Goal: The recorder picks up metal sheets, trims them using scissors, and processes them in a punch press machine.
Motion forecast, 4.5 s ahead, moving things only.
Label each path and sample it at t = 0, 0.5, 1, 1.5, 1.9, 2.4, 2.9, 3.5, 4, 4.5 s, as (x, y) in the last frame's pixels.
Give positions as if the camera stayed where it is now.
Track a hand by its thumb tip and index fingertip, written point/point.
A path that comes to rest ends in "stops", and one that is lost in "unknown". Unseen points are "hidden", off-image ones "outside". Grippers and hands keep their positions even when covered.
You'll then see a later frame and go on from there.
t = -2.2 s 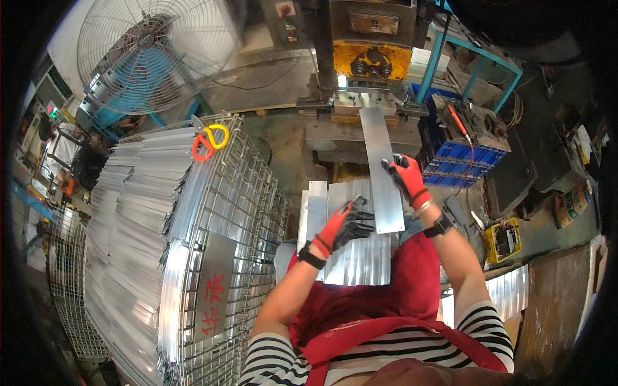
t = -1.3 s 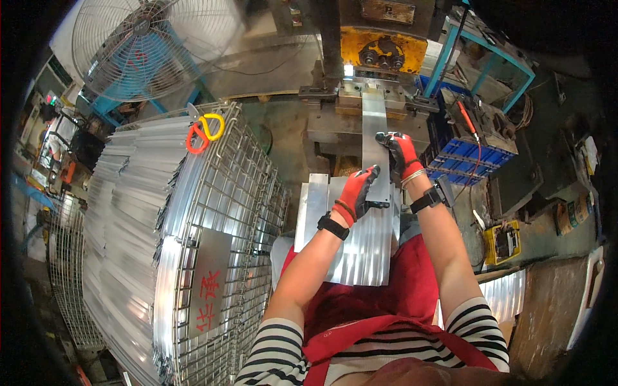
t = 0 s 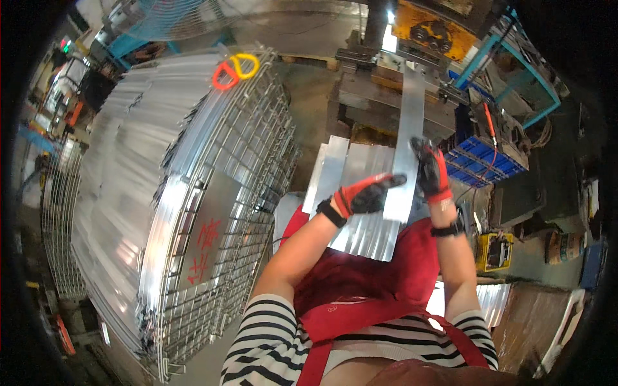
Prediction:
long flat metal strip: hidden hidden hidden hidden hidden (330, 184) (359, 185) (408, 136) (404, 118) (404, 117)
left hand: (386, 186)/(404, 183) (348, 230)/(324, 219) (331, 222)/(309, 205) (323, 225)/(305, 207) (328, 232)/(310, 210) (328, 220)/(311, 206) (343, 220)/(343, 214) (388, 175)/(393, 167) (394, 144)/(401, 151) (396, 146)/(403, 150)
right hand: (424, 148)/(415, 141) (431, 214)/(434, 206) (431, 213)/(430, 208) (406, 223)/(412, 207) (338, 242)/(333, 222) (349, 261)/(345, 233) (391, 216)/(392, 197) (413, 132)/(414, 144) (410, 113)/(411, 121) (408, 113)/(409, 121)

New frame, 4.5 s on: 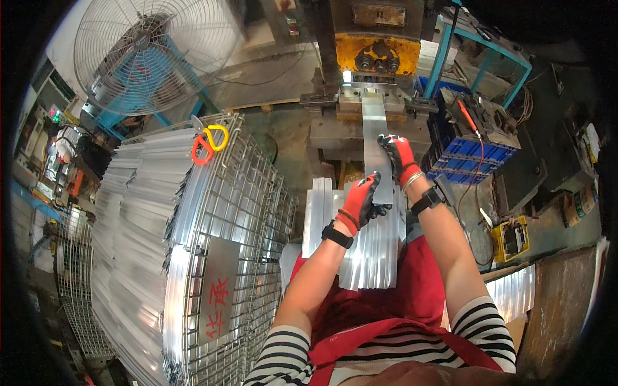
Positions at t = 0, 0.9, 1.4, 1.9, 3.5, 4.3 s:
long flat metal strip: (376, 145) (372, 166) (384, 186) (380, 149) (381, 177) hidden
left hand: (373, 176)/(381, 178) (358, 211)/(355, 216) (331, 197)/(314, 176) (370, 182)/(386, 183) (382, 208)/(378, 208) (334, 247)/(319, 242)
right hand: (380, 139)/(383, 147) (389, 155)/(397, 138) (401, 203)/(398, 189) (384, 142)/(387, 148) (397, 176)/(392, 169) (409, 238)/(411, 222)

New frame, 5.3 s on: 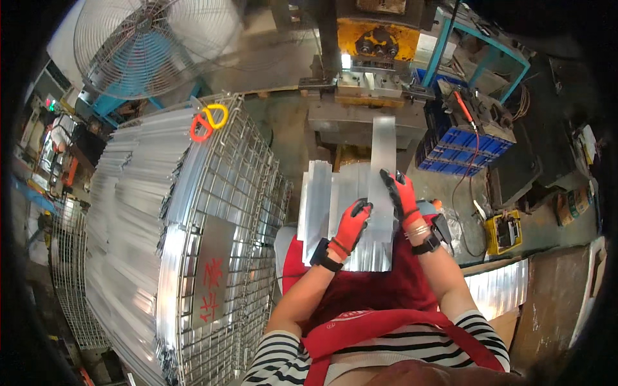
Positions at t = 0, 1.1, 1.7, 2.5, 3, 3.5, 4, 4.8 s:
long flat metal strip: (382, 178) (372, 133) (373, 130) (373, 133) (370, 159) (385, 149) (375, 131) (374, 132)
left hand: (368, 210)/(370, 204) (367, 165)/(380, 169) (372, 159)/(381, 162) (374, 170)/(378, 161) (352, 202)/(347, 197) (346, 168)/(353, 167) (371, 157)/(377, 154) (369, 158)/(378, 158)
right hand: (386, 176)/(385, 180) (373, 125)/(381, 136) (375, 124)/(374, 129) (375, 123)/(376, 133) (384, 160)/(384, 127) (387, 141)/(391, 142) (378, 119)/(375, 119) (377, 120)/(376, 120)

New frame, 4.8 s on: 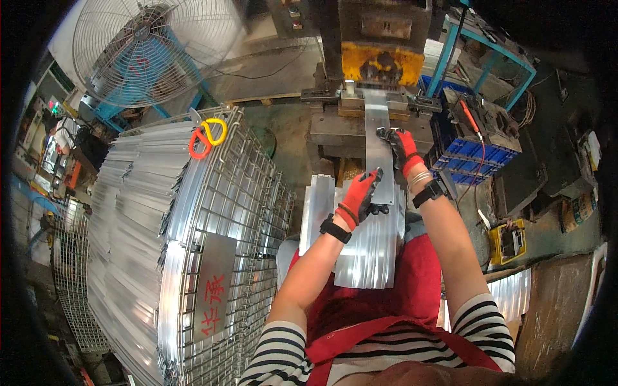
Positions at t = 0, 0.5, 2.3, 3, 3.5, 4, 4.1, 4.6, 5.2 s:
long flat metal strip: (379, 145) (384, 203) hidden hidden hidden hidden hidden hidden hidden
long flat metal strip: hidden hidden (379, 217) (380, 153) (376, 143) (378, 144) (376, 145) (378, 142) (379, 193)
left hand: (373, 172)/(382, 172) (362, 253)/(376, 239) (351, 258)/(362, 251) (374, 195)/(391, 205) (376, 177)/(385, 185) (377, 175)/(386, 183) (378, 175)/(386, 182) (375, 174)/(386, 180) (337, 208)/(324, 184)
right hand: (381, 132)/(380, 132) (399, 199)/(391, 190) (397, 225)/(374, 215) (383, 150)/(390, 160) (379, 137)/(382, 144) (378, 138)/(382, 144) (379, 137)/(382, 144) (380, 135)/(383, 143) (396, 201)/(394, 190)

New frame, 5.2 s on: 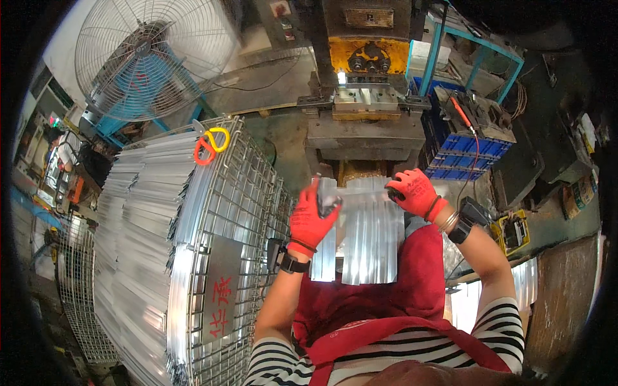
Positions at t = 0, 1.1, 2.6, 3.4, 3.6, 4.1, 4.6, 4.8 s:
long flat metal strip: (377, 191) (371, 145) hidden hidden hidden hidden hidden hidden
long flat metal strip: hidden hidden hidden hidden hidden (340, 228) (356, 230) (378, 203)
left hand: (337, 208)/(323, 186) (369, 173)/(381, 179) (327, 244)/(322, 244) (365, 261)/(347, 243) (363, 261)/(346, 245) (369, 268)/(350, 246) (358, 267)/(350, 247) (369, 249)/(367, 229)
right hand: (393, 197)/(390, 187) (377, 137)/(375, 136) (423, 229)/(422, 221) (417, 230)/(418, 218) (418, 230)/(419, 219) (418, 228)/(420, 218) (411, 229)/(411, 219) (394, 203)/(389, 202)

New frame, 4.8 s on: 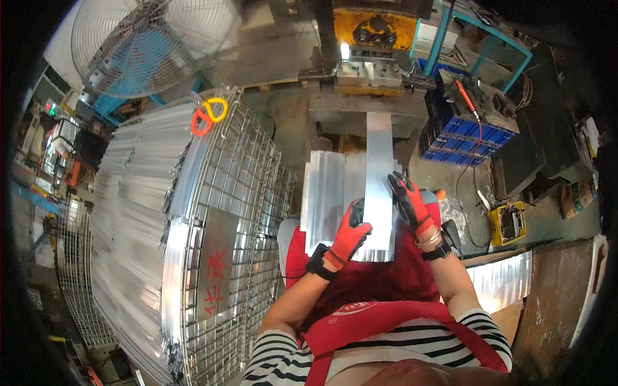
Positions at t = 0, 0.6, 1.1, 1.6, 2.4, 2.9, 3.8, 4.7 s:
long flat metal strip: (380, 179) (375, 126) (374, 122) (375, 121) (384, 166) (384, 133) (375, 121) (393, 160)
left hand: (368, 226)/(367, 205) (371, 173)/(376, 159) (370, 149)/(377, 154) (371, 150)/(377, 152) (341, 199)/(339, 187) (358, 171)/(369, 169) (371, 150)/(373, 155) (367, 218)/(386, 203)
right hand: (396, 181)/(391, 179) (382, 115)/(385, 125) (380, 111)/(385, 121) (381, 111)/(384, 121) (391, 168)/(388, 153) (387, 124)/(393, 133) (377, 111)/(379, 116) (402, 159)/(390, 154)

